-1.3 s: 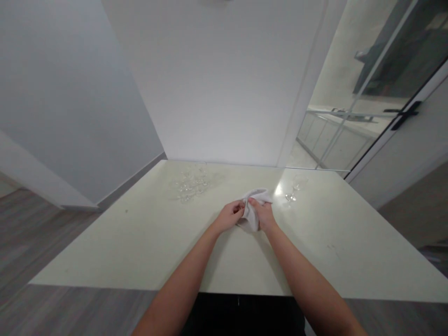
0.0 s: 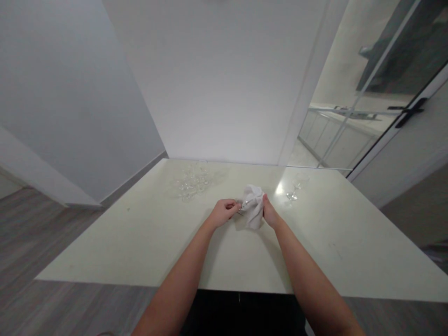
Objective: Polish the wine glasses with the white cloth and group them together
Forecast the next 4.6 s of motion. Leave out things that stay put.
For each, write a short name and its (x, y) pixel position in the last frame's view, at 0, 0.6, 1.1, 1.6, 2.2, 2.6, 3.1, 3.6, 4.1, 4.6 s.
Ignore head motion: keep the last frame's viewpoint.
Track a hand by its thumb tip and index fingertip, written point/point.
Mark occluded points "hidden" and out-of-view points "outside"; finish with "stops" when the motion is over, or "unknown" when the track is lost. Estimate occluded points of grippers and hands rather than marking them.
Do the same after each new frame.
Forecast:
white cloth: (253, 205) (257, 208) (255, 210) (256, 209) (255, 208) (254, 208) (256, 205) (247, 214) (242, 212) (237, 228)
clear wine glass: (247, 203) (248, 204) (247, 203) (248, 201) (248, 201) (247, 201) (245, 194) (244, 195) (241, 197) (238, 201)
left hand: (242, 206)/(235, 215) (244, 207)/(240, 214) (243, 206)/(239, 208) (244, 206)/(241, 207) (243, 206)/(239, 206) (243, 207)/(239, 208) (240, 198)/(237, 205) (243, 201)/(241, 202) (242, 200)/(236, 192) (241, 200)/(239, 189)
right hand: (263, 194)/(247, 196) (267, 189)/(248, 196) (265, 189)/(248, 195) (269, 188)/(249, 191) (267, 188)/(248, 192) (264, 190)/(248, 195) (266, 189)/(256, 189) (247, 200)/(236, 203) (241, 204)/(238, 199) (242, 204)/(237, 204)

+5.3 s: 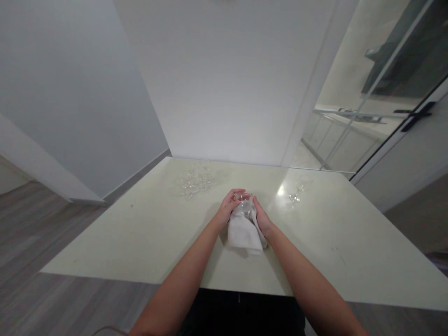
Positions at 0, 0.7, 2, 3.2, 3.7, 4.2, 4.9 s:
white cloth: (244, 230) (243, 223) (246, 204) (244, 210) (230, 210) stops
clear wine glass: (244, 206) (244, 200) (242, 196) (243, 188) (297, 195) stops
left hand: (243, 201)/(244, 191) (249, 204)/(245, 191) (241, 199)/(232, 182) (252, 189)/(240, 175) (310, 205)/(300, 189) (308, 221)/(297, 208) (309, 232)/(303, 212)
right hand: (251, 198)/(236, 204) (252, 198)/(243, 200) (261, 193)/(246, 191) (237, 215)/(234, 214) (233, 217)/(234, 216) (233, 216)/(233, 212) (232, 217)/(233, 206)

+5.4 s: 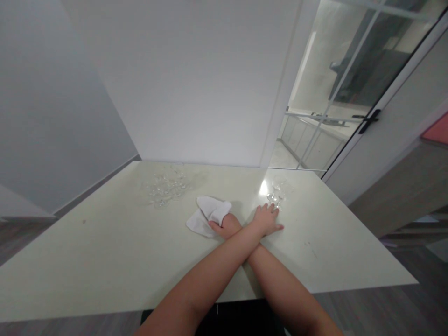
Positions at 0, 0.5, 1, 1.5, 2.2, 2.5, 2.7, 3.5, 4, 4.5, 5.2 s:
white cloth: (207, 215) (208, 214) (208, 215) (209, 216) (209, 217) (209, 217) (209, 217) (225, 206) (224, 212) stops
clear wine glass: (157, 193) (157, 193) (157, 193) (157, 193) (157, 193) (156, 193) (155, 193) (208, 197) (212, 199) (222, 204) (223, 203)
left hand: (285, 228)/(279, 210) (285, 229)/(280, 209) (285, 230)/(279, 210) (239, 201)/(236, 192) (170, 189)/(140, 191) (171, 190)/(150, 191) (168, 190)/(149, 192) (213, 203)/(207, 189) (213, 207)/(210, 190) (216, 212)/(221, 199) (217, 214)/(222, 200)

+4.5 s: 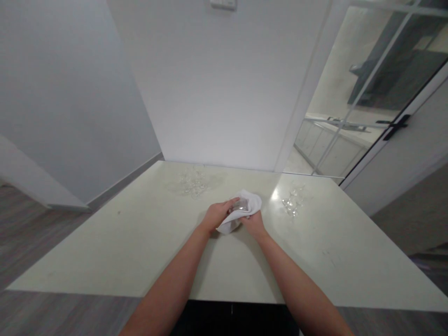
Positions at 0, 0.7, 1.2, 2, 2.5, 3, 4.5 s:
clear wine glass: (239, 205) (241, 204) (242, 201) (235, 202) (237, 204) (236, 204) (230, 207)
left hand: (233, 213)/(237, 200) (233, 215)/(238, 201) (232, 214)/(236, 202) (233, 205)/(232, 205) (222, 195)/(223, 207) (223, 196)/(224, 207) (233, 208)/(229, 205)
right hand: (235, 216)/(238, 206) (239, 212)/(240, 206) (242, 206)/(245, 199) (248, 203)/(251, 198) (237, 214)/(241, 209) (237, 214)/(240, 209) (247, 204)/(247, 201)

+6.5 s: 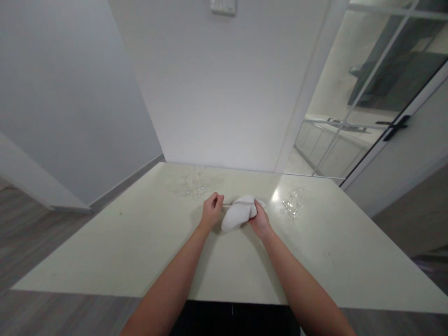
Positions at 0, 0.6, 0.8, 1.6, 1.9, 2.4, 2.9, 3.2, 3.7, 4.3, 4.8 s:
white cloth: (239, 214) (240, 233) (240, 233) (239, 234) (239, 234) (241, 234) (240, 234) (239, 234) (242, 234) (247, 232) (244, 229)
clear wine glass: (232, 203) (236, 215) (236, 215) (236, 216) (236, 216) (237, 215) (236, 213) (236, 216) (239, 215) (233, 206) (232, 205)
left hand: (223, 197)/(220, 206) (223, 197)/(222, 209) (221, 197)/(220, 209) (218, 197)/(218, 209) (221, 198)/(219, 210) (221, 198)/(219, 209) (218, 197)/(217, 208) (219, 197)/(218, 209) (226, 201)/(222, 210) (212, 193)/(213, 204) (210, 194)/(213, 204)
right hand: (254, 200)/(245, 200) (238, 217)/(235, 217) (237, 219)/(233, 219) (237, 221)/(234, 216) (238, 218)/(234, 217) (241, 214)/(237, 216) (240, 216)/(238, 213) (238, 220)/(236, 215) (241, 214)/(238, 214) (243, 210)/(242, 206) (243, 208)/(241, 213)

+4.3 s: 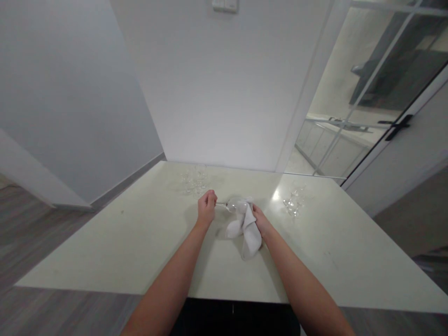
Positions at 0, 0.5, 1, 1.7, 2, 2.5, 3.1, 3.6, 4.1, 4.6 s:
white cloth: (247, 231) (245, 228) (243, 223) (238, 224) (238, 223) (240, 216) (243, 218) (241, 215) (241, 217) (236, 228)
clear wine glass: (234, 205) (233, 204) (234, 202) (236, 213) (236, 212) (232, 203) (236, 209) (242, 198) (254, 194) (234, 199)
left hand: (212, 191)/(214, 203) (211, 193)/(213, 203) (214, 192)/(215, 203) (224, 194)/(225, 207) (224, 194)/(224, 206) (213, 189)/(216, 202) (223, 193)/(220, 204) (227, 194)/(229, 202) (236, 202)/(236, 209) (233, 203)/(235, 202)
right hand: (244, 209)/(242, 205) (243, 207)/(242, 212) (248, 203)/(247, 204) (237, 215)/(236, 211) (239, 209)/(238, 208) (261, 199)/(239, 203) (251, 200)/(243, 212) (248, 202)/(237, 203) (251, 201)/(248, 203) (235, 217)/(233, 219)

